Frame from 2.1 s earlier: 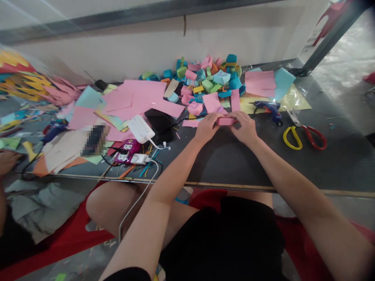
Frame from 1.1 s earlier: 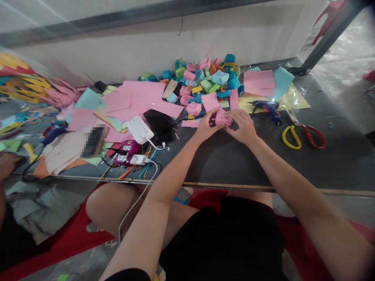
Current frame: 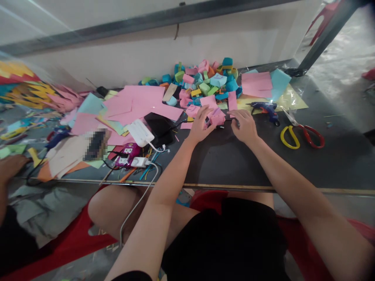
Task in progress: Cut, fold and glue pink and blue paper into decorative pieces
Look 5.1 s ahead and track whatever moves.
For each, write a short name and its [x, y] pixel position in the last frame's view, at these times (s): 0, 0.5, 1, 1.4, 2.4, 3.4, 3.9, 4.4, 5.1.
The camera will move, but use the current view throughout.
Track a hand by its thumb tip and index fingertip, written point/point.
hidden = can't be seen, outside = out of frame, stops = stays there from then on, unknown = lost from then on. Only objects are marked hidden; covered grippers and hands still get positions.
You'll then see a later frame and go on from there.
small folded pink paper pieces: [216, 118] [218, 121] [219, 118] [220, 117] [221, 126] [224, 125] [220, 99] [205, 70] [205, 70]
square pink paper sheet: [257, 83] [257, 83] [257, 83] [257, 83] [257, 83] [257, 83] [257, 83] [250, 83] [248, 82]
stack of pink paper sheets: [257, 91] [257, 91] [257, 91] [257, 91] [257, 91] [257, 91] [253, 90] [249, 89] [249, 89]
left hand: [217, 125]/[214, 110] [220, 130]/[219, 116] [219, 130]/[218, 118] [218, 127]/[218, 116] [219, 122]/[218, 123] [227, 136]/[222, 114] unknown
right hand: [234, 121]/[225, 114] [231, 123]/[221, 121] [233, 123]/[223, 114] [233, 122]/[224, 114] [231, 123]/[223, 113] [221, 133]/[224, 119] [212, 103]/[215, 101] [255, 79]/[255, 75] [200, 100]/[199, 78]

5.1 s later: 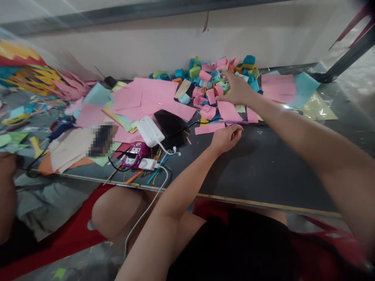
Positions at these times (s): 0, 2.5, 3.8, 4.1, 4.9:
square pink paper sheet: [278, 86] [256, 119] [255, 129] [250, 124] [250, 125]
stack of pink paper sheets: [278, 94] [251, 119] [255, 125] [250, 124] [250, 125]
right hand: [217, 101]/[219, 76] [277, 107]/[280, 99] [254, 132]/[267, 116] [254, 132]/[262, 116] [254, 130]/[254, 122]

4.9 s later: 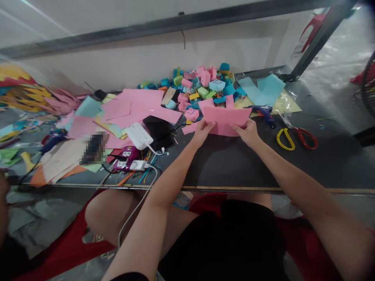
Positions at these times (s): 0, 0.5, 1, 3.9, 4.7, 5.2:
square pink paper sheet: [226, 121] [226, 119] [226, 119] hidden [213, 133] [213, 133]
stack of pink paper sheets: [226, 121] [226, 119] [225, 119] hidden [174, 111] [162, 101]
right hand: [229, 125]/[231, 119] [230, 124]/[231, 118] [228, 126]/[229, 121] [225, 129]/[237, 106] [220, 142]/[218, 143] [219, 141]/[218, 143]

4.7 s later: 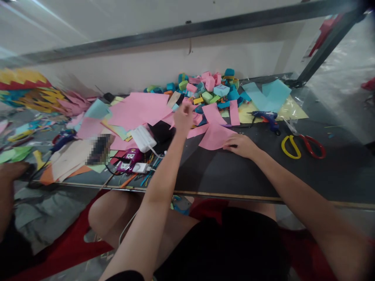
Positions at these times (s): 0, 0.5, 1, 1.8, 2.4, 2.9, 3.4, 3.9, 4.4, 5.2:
square pink paper sheet: [216, 137] [216, 137] [217, 136] [216, 137] [220, 139] [228, 137] [232, 133] stops
stack of pink paper sheets: [178, 116] [167, 105] [174, 94] [191, 110] [189, 114] stops
left hand: [190, 106]/[192, 108] [158, 120]/[141, 115] [166, 96]/[167, 98] [193, 119]/[192, 107] [221, 138]/[219, 130] [215, 121]/[222, 128] [231, 135]/[226, 132] [229, 132]/[224, 130] stops
right hand: [223, 147]/[221, 148] [222, 146]/[221, 147] [223, 145]/[221, 148] [228, 147]/[219, 145] [224, 144]/[223, 144] [229, 132]/[233, 123] [236, 126]/[239, 125] [235, 127]/[236, 126] [239, 125]/[237, 124] [237, 124]/[237, 124]

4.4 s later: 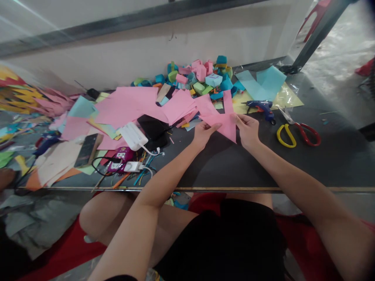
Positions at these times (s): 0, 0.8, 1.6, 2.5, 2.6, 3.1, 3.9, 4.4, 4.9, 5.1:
square pink paper sheet: [223, 125] [224, 125] [223, 126] [224, 124] [224, 122] [225, 120] [230, 115] [227, 117] stops
left hand: [222, 124]/[217, 122] [222, 124]/[217, 122] [204, 112]/[202, 114] [222, 124]/[220, 125] [224, 127]/[223, 127] [233, 132]/[230, 131] [231, 140]/[230, 135] [234, 133]/[229, 134] stops
right hand: [232, 115]/[231, 116] [231, 115]/[230, 116] [230, 116]/[230, 116] [233, 115]/[232, 118] [235, 114]/[234, 117] [237, 113]/[237, 117] [244, 109]/[242, 115] stops

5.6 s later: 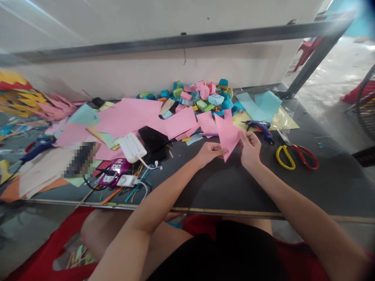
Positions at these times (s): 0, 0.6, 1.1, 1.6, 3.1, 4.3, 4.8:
square pink paper sheet: [228, 135] [219, 127] [215, 135] [214, 135] [222, 142] [225, 150] [227, 154]
left hand: [231, 152]/[228, 151] [224, 141]/[221, 144] [209, 131]/[205, 138] [201, 127]/[197, 134] [207, 130]/[205, 133] [221, 147]/[216, 152] [222, 155]/[218, 157]
right hand: [240, 131]/[242, 137] [215, 147]/[222, 152] [214, 155]/[222, 158] [216, 152]/[221, 156] [227, 138]/[227, 141] [234, 132]/[227, 141] [226, 138]/[232, 145]

